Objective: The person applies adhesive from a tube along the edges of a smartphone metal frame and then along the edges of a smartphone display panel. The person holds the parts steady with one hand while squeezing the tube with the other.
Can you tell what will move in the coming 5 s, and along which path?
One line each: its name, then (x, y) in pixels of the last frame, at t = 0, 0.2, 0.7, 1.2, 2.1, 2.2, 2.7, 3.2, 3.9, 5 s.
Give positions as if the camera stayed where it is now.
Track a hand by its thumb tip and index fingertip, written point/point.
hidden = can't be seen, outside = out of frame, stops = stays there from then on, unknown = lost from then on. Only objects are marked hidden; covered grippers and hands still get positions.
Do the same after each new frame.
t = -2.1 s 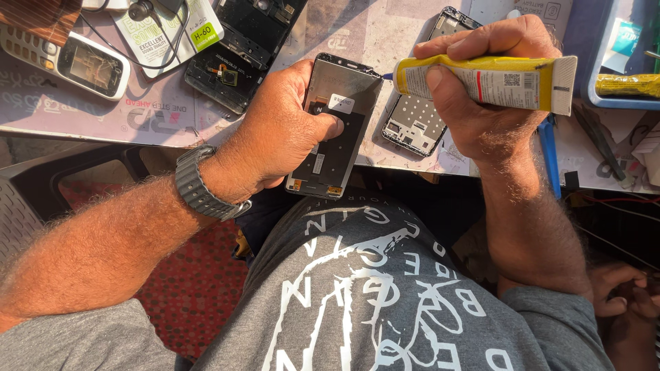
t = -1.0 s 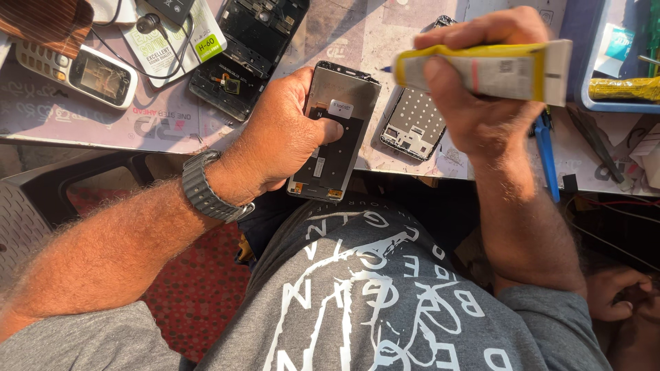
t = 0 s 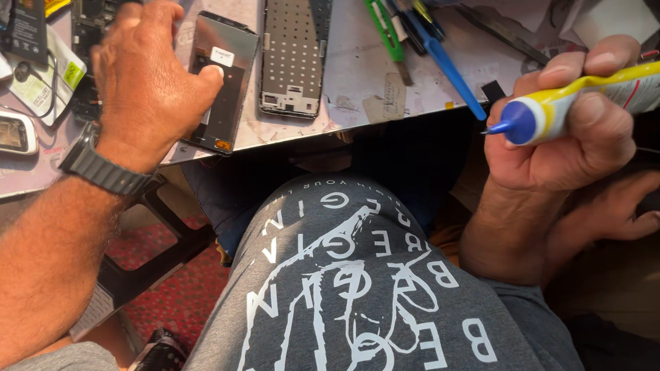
yellow adhesive tube: (588, 101) (584, 110) (509, 127) (500, 128) (515, 138) (514, 140) (519, 133) (475, 120) (463, 121) (465, 124)
left hand: (209, 67)/(183, 20) (284, 82)/(277, 29) (282, 28)/(289, 16) (385, 44)/(373, 26) (387, 48)/(392, 44) (390, 53)/(394, 52) (396, 57)/(389, 59) (415, 154)/(421, 136) (418, 149)/(428, 136) (420, 152)/(427, 139)
right hand: (572, 107)/(579, 71) (592, 133)/(587, 85) (520, 144)/(517, 116) (503, 141)/(503, 106) (505, 143)/(514, 114) (506, 144)/(514, 115) (502, 138)/(518, 109) (495, 126)/(480, 103) (480, 122)/(461, 104) (479, 128)/(464, 105)

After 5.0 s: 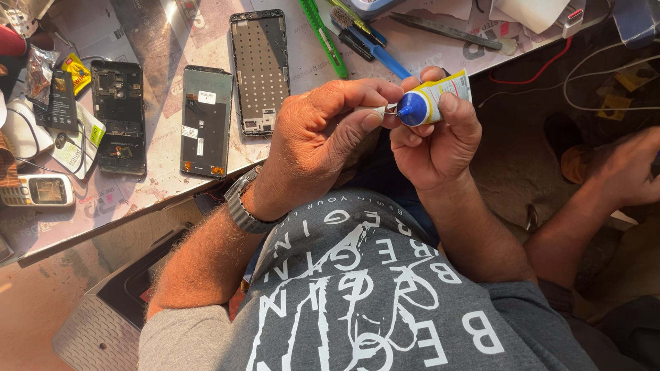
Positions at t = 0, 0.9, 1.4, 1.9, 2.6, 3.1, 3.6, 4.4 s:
yellow adhesive tube: (436, 99) (436, 98) (445, 99) (472, 116) (457, 117) (436, 63) hidden hidden
small white tube cap with pin: (376, 111) (377, 110) (374, 110) (374, 114) (371, 110) (346, 92) hidden hidden
left hand: (372, 116)/(384, 108) (374, 112)/(388, 106) (373, 114)/(382, 112) (376, 116)/(382, 106) (372, 99)/(366, 109) (353, 84)/(348, 70) (72, 51)/outside (226, 152)/(127, 103)
right hand: (450, 99)/(431, 82) (449, 97)/(432, 81) (454, 101)/(443, 80) (447, 121)/(466, 90) (431, 116)/(455, 85) (415, 51)/(428, 13) outside (283, 73)/(283, 82)

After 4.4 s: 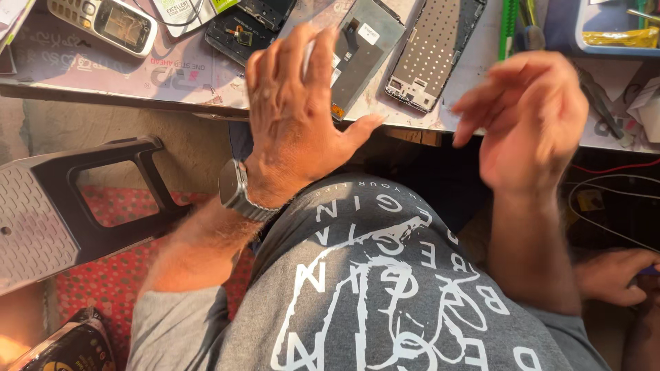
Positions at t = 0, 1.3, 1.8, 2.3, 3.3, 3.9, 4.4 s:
smartphone display panel: (361, 57) (361, 57) (361, 57) (340, 86) (353, 107) (425, 109) (455, 117)
left hand: (380, 119)/(339, 28) (323, 129)/(289, 67) (264, 127)/(316, 129) (306, 110)/(320, 115) (317, 149)/(325, 141) (356, 152)/(368, 142) (384, 158)/(398, 146)

